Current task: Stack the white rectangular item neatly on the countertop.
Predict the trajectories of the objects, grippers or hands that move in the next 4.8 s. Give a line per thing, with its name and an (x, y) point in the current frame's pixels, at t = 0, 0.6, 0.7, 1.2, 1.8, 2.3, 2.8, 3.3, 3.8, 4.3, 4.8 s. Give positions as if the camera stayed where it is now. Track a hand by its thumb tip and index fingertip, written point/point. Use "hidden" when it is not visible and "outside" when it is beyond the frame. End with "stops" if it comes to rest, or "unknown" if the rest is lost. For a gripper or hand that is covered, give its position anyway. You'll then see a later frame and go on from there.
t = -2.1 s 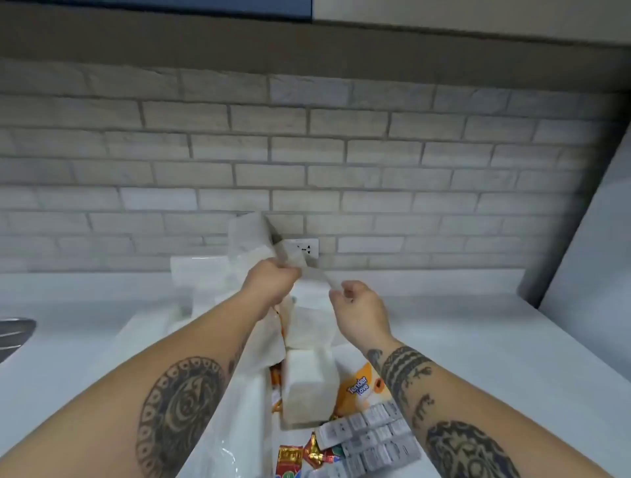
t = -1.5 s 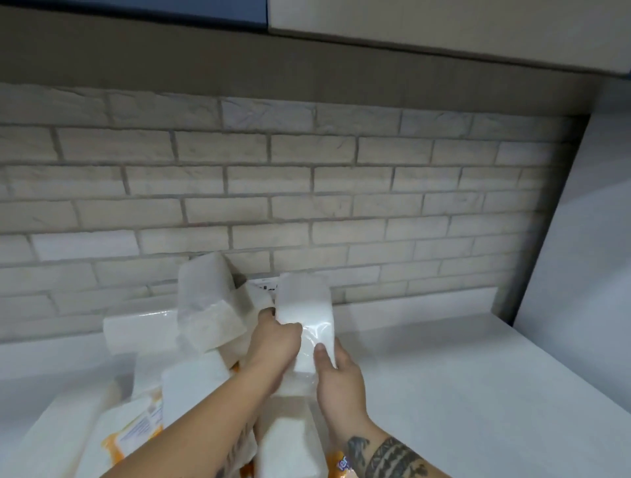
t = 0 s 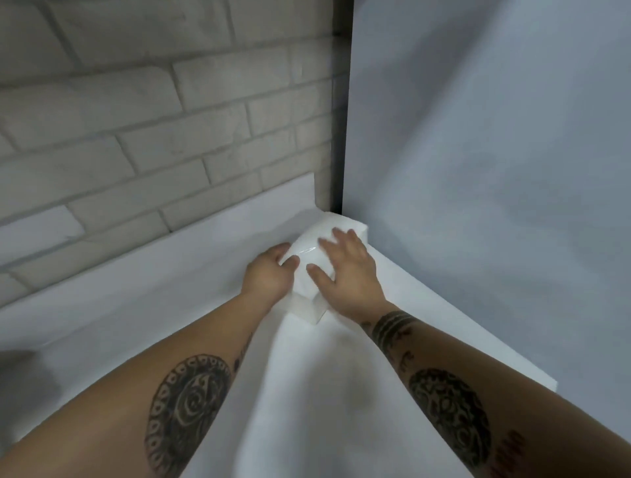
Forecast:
white wrapped tissue pack: (320, 264) (305, 214) (304, 214) (308, 205) (305, 200) stops
white wrapped tissue pack: outside outside outside outside outside outside outside outside outside (154, 240) (338, 235)
left hand: (295, 255)/(290, 244) (282, 227)/(284, 222) (279, 226)/(281, 220) (284, 217)/(287, 212) (199, 219)/(201, 210) outside unknown
right hand: (311, 261)/(324, 233) (304, 224)/(305, 204) (301, 222)/(303, 201) (304, 215)/(309, 196) (246, 227)/(244, 215) outside unknown

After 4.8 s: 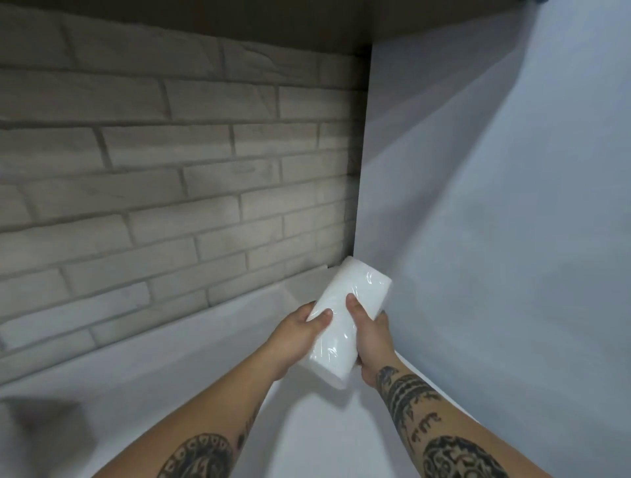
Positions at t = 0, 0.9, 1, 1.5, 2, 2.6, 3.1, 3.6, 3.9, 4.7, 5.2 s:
white wrapped tissue pack: hidden hidden hidden hidden hidden hidden hidden hidden outside (379, 348) (385, 353)
left hand: (332, 310)/(332, 306) (333, 316)/(328, 319) (338, 316)/(331, 317) (336, 324)/(323, 315) (274, 315)/(266, 310) outside unknown
right hand: (347, 297)/(356, 302) (345, 322)/(361, 302) (347, 317)/(363, 299) (340, 314)/(355, 295) (306, 319)/(312, 300) outside unknown

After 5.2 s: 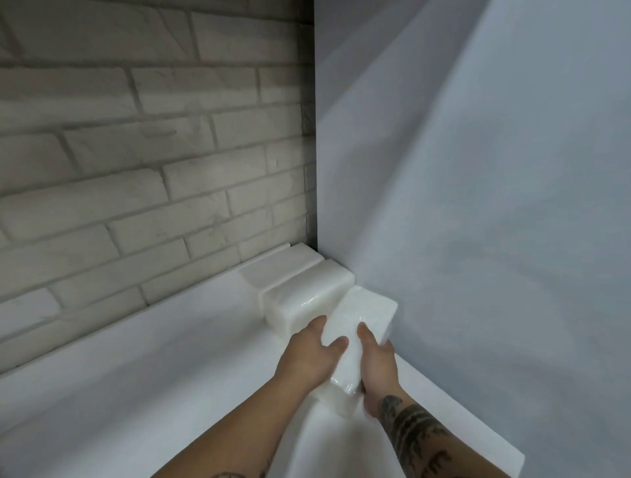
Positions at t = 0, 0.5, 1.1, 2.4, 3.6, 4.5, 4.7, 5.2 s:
white wrapped tissue pack: (353, 340) (342, 331) (333, 321) hidden (336, 315) stops
white wrapped tissue pack: hidden hidden hidden hidden hidden (369, 470) (406, 427) (417, 405)
left hand: (347, 335)/(335, 321) (339, 358)/(331, 316) (325, 336)/(306, 304) outside unknown
right hand: (359, 322)/(365, 327) (358, 317)/(378, 295) (340, 312)/(347, 293) outside unknown

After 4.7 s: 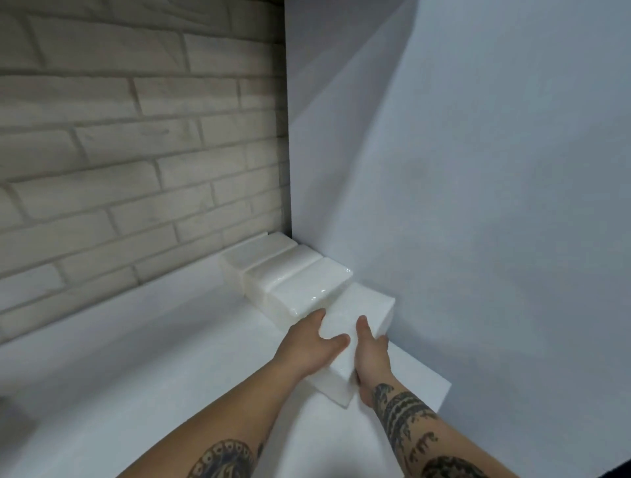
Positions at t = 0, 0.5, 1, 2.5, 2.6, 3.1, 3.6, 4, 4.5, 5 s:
white wrapped tissue pack: (350, 337) (351, 328) (343, 319) hidden hidden hidden hidden (365, 295) stops
white wrapped tissue pack: hidden hidden hidden hidden hidden hidden hidden hidden outside (198, 269)
left hand: (349, 335)/(325, 309) (354, 356)/(350, 335) (339, 340)/(339, 314) unknown
right hand: (362, 314)/(374, 329) (358, 337)/(362, 317) (346, 321)/(353, 304) outside unknown

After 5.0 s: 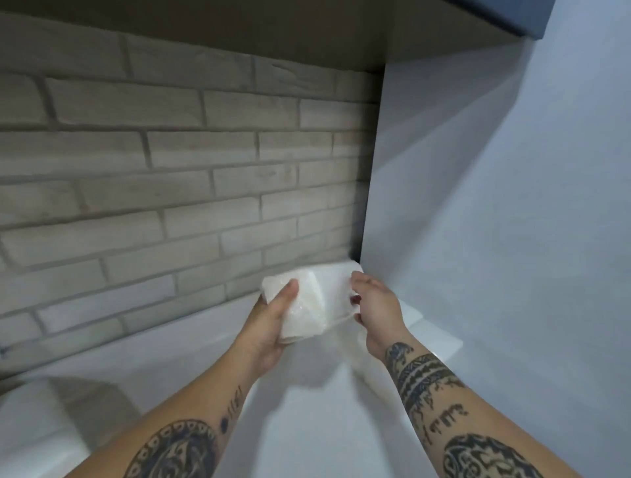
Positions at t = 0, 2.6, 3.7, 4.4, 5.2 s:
white wrapped tissue pack: (314, 298) (341, 251) stops
white wrapped tissue pack: hidden hidden hidden outside (293, 317)
left hand: (301, 281)/(302, 282) (53, 355)/(60, 360) outside outside (284, 314)/(274, 315)
right hand: (353, 284)/(349, 279) (148, 330)/(159, 313) outside outside (303, 296)/(319, 296)

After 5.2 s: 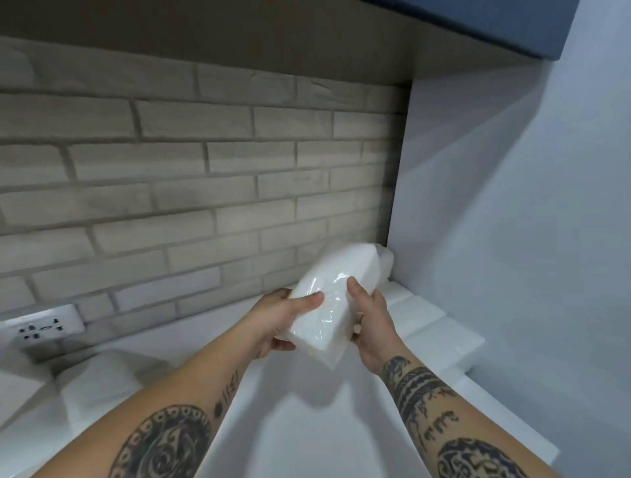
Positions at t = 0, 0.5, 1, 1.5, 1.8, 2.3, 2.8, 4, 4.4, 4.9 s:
white wrapped tissue pack: (333, 301) (386, 281) (382, 279) stops
white wrapped tissue pack: outside outside outside outside outside outside outside (196, 291) (330, 275) (414, 292)
left hand: (326, 297)/(315, 300) (369, 276)/(359, 294) (364, 273)/(353, 289) (352, 269)/(349, 285) (324, 280)/(325, 289) (113, 347)/(120, 352) outside (133, 293)/(157, 294) (292, 267)/(300, 278) (394, 291)/(390, 304)
right hand: (343, 282)/(352, 286) (392, 272)/(408, 285) (389, 264)/(391, 288) (397, 255)/(389, 282) (392, 263)/(402, 265) (181, 337)/(176, 331) outside/(43, 361) (216, 264)/(276, 264) (311, 279)/(348, 269) (409, 284)/(432, 298)

